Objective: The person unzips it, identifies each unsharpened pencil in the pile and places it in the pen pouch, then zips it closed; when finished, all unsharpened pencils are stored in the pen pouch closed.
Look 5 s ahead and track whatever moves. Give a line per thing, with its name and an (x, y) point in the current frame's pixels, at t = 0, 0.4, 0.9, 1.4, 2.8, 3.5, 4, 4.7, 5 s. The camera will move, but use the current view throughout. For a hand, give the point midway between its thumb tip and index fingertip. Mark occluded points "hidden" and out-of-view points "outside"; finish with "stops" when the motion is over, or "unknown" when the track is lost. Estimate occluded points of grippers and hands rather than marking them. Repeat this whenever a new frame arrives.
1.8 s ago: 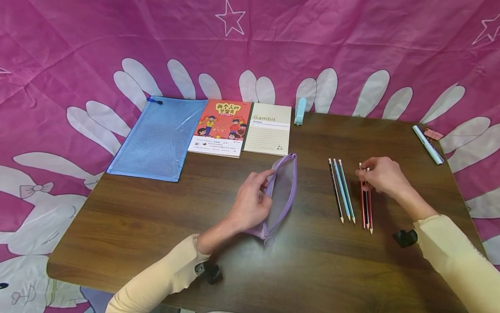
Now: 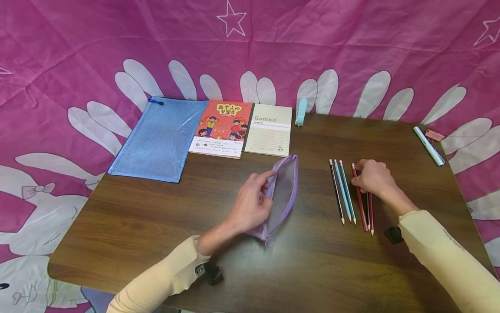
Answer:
red unsharpened pencil: (360, 197) (355, 186) (332, 176) (304, 177) (281, 190) (275, 193) (275, 196) (276, 194) (279, 193)
left hand: (269, 186) (269, 186) (270, 187) (270, 186) (270, 185) (271, 188) (254, 185) (242, 203) (241, 201)
right hand: (354, 174) (354, 163) (337, 149) (312, 151) (288, 175) (308, 168) (315, 180) (312, 187) (260, 202)

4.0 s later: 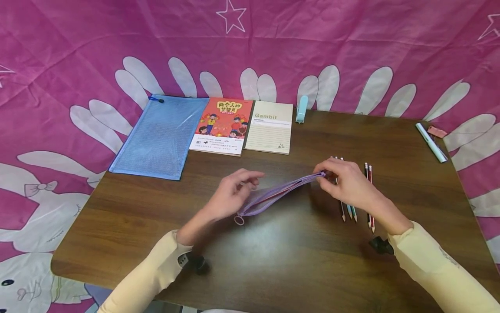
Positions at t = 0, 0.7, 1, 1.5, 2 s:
red unsharpened pencil: (275, 194) (276, 191) (279, 190) (283, 188) (295, 185)
left hand: (254, 183) (242, 201) (241, 199) (238, 199) (242, 197)
right hand: (315, 177) (313, 184) (260, 200) (230, 205) (245, 199)

